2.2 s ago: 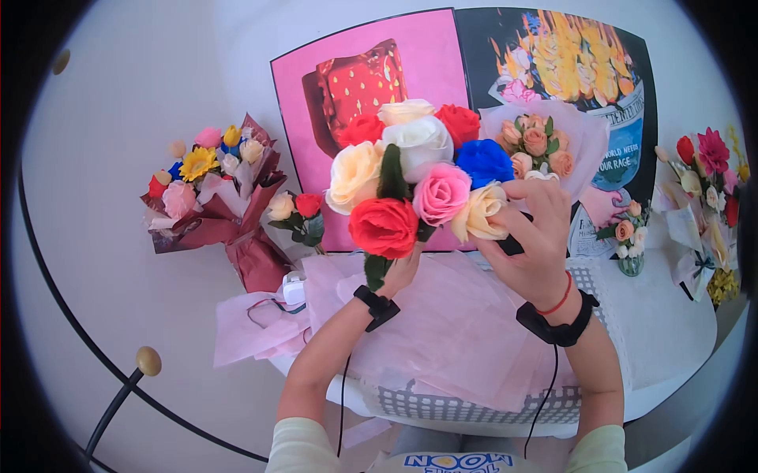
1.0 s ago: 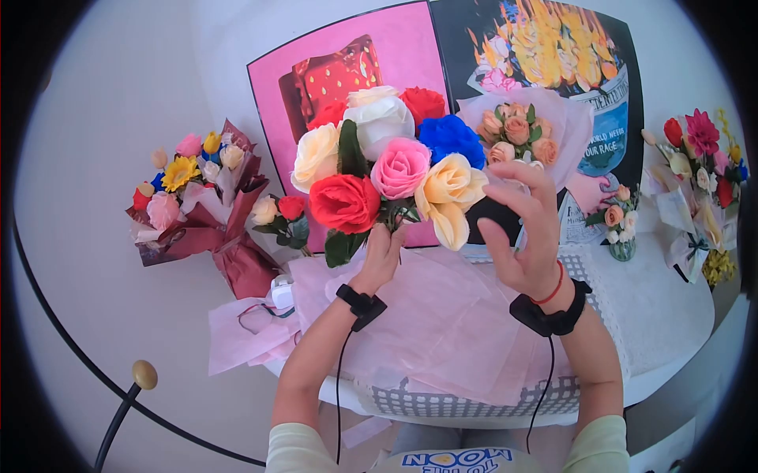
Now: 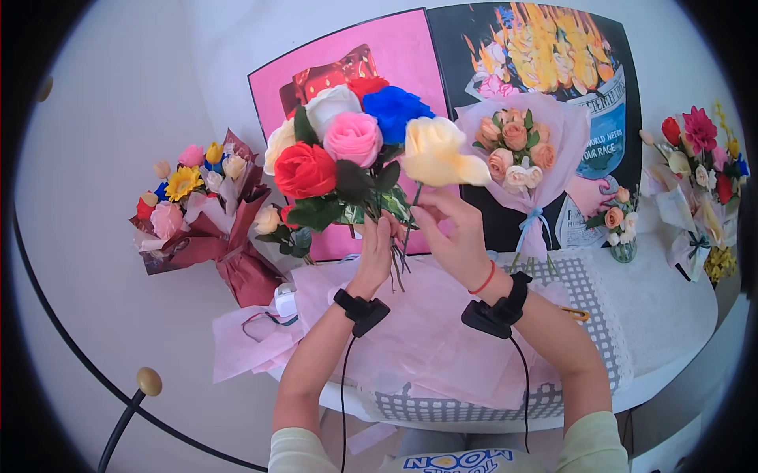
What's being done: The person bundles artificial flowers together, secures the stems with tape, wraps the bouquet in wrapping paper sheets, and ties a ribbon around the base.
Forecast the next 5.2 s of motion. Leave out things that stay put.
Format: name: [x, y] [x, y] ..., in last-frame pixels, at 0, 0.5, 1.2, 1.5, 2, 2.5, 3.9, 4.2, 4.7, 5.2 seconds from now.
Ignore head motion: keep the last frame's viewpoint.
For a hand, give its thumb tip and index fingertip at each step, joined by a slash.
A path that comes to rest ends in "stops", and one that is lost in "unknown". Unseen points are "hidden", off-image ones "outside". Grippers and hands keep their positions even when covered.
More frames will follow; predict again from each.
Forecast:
bunch of multicolored artificial roses: [351, 148] [346, 152] [369, 160] [370, 164] [366, 165] [357, 146] [330, 148] [334, 143] [350, 141] [340, 151]
cream artificial rose: [438, 154] [469, 159] [439, 142] [437, 149] [427, 153] [416, 108] [317, 113] [335, 98] [345, 94] [329, 106]
left hand: [384, 215]/[391, 219] [377, 214]/[386, 224] [403, 223]/[406, 227] [402, 224]/[407, 225] [411, 230]/[414, 228] [417, 216]/[413, 216] [416, 209]/[411, 213] [415, 209]/[409, 212] [419, 211]/[414, 215] [422, 211]/[417, 212]
right hand: [418, 213]/[416, 202] [435, 212]/[437, 207] [433, 206]/[442, 202] [426, 209]/[435, 206] [425, 213]/[432, 207] [437, 214]/[440, 200] [435, 246]/[445, 247] [431, 251]/[443, 254] [439, 250]/[442, 250] [444, 248]/[447, 252]

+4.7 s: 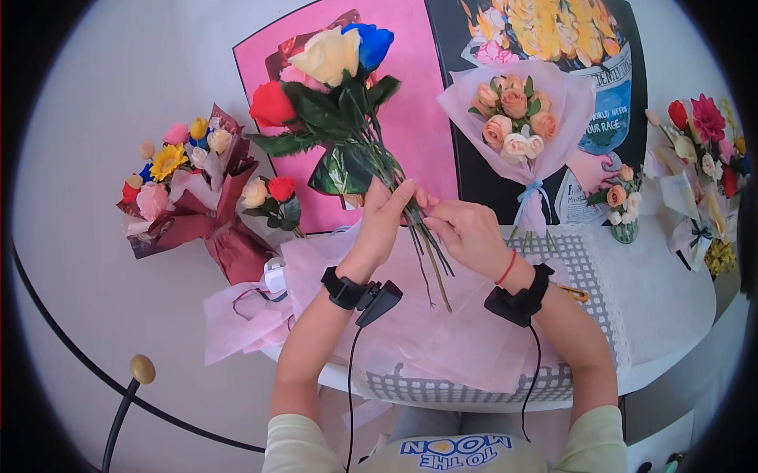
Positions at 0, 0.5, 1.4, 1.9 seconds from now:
bunch of multicolored artificial roses: [334, 106] [323, 117] [342, 108] [346, 119]
cream artificial rose: [328, 57] [311, 70] [357, 51] [366, 77]
left hand: [409, 179]/[404, 184] [413, 180]/[407, 181] [413, 179]/[408, 184] [423, 187]/[422, 192]
right hand: [431, 222]/[434, 221] [437, 220]/[440, 224] [428, 239]/[437, 234] [428, 230]/[430, 224]

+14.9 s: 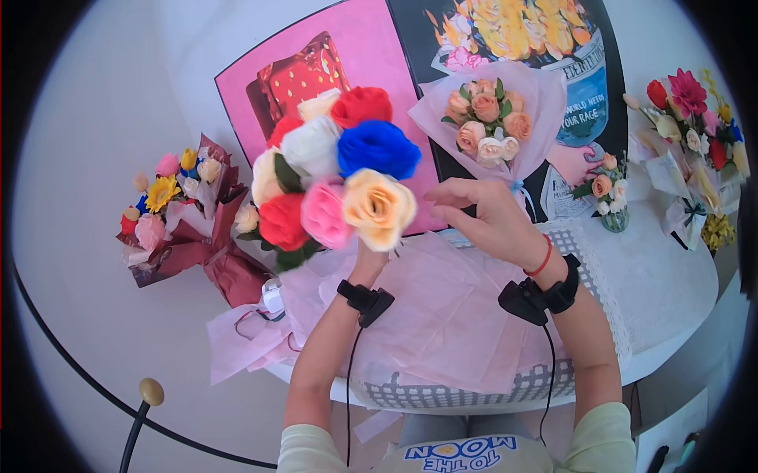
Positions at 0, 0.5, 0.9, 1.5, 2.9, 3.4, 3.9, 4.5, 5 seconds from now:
bunch of multicolored artificial roses: [334, 168] [303, 132] [329, 128] [368, 126] [378, 135] [415, 196] [424, 240] [431, 280] [440, 270]
cream artificial rose: [379, 207] [262, 129] [284, 124] [316, 107] [449, 171] [470, 269] [459, 318] [453, 349] [457, 334]
left hand: [391, 208]/[384, 200] [384, 192]/[384, 193] [404, 197]/[408, 209] [434, 213]/[448, 227] [413, 215]/[418, 206] [390, 227]/[390, 211] [397, 235]/[397, 222] [393, 227]/[394, 216] [401, 219]/[401, 209]
right hand: [443, 211]/[433, 198] [442, 210]/[433, 200] [439, 206]/[431, 199] [439, 203]/[433, 198] [411, 220]/[404, 194] [439, 214]/[416, 214] [453, 232]/[432, 233] [440, 224]/[420, 223] [446, 225]/[429, 223]

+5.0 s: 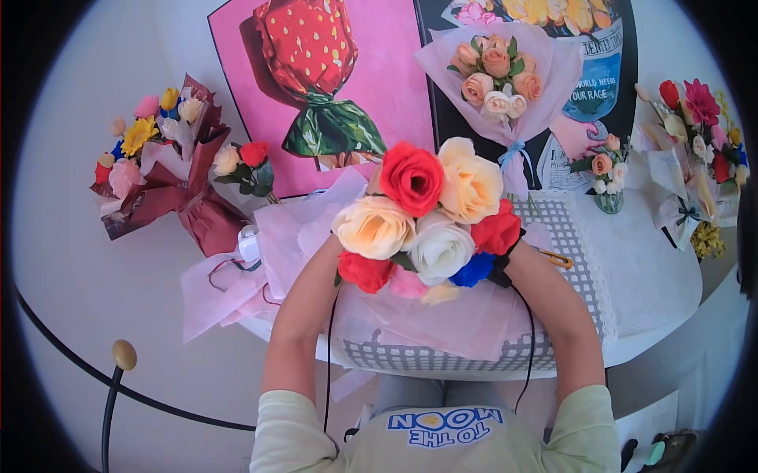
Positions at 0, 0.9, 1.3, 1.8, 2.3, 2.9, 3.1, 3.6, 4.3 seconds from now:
bunch of multicolored artificial roses: [429, 225] [427, 198] [425, 191] [407, 148] [388, 130] [387, 133] [385, 132] [387, 128] [403, 153]
cream artificial rose: [442, 293] [447, 277] [450, 268] [448, 224] [440, 191] [438, 193] [438, 189] [441, 189] [442, 236]
left hand: [391, 167]/[392, 157] [394, 173]/[396, 164] [400, 171]/[401, 163] [407, 158]/[407, 150] [401, 155]/[401, 147] [397, 161]/[397, 154] [399, 158]/[400, 151] [404, 155]/[405, 149] [407, 159]/[408, 154]
right hand: [440, 177]/[421, 173] [446, 189]/[429, 183] [444, 182]/[429, 175] [431, 208]/[428, 178] [388, 259]/[360, 242] [393, 246]/[370, 231] [390, 246]/[372, 230] [421, 248]/[417, 231] [428, 186]/[427, 178]

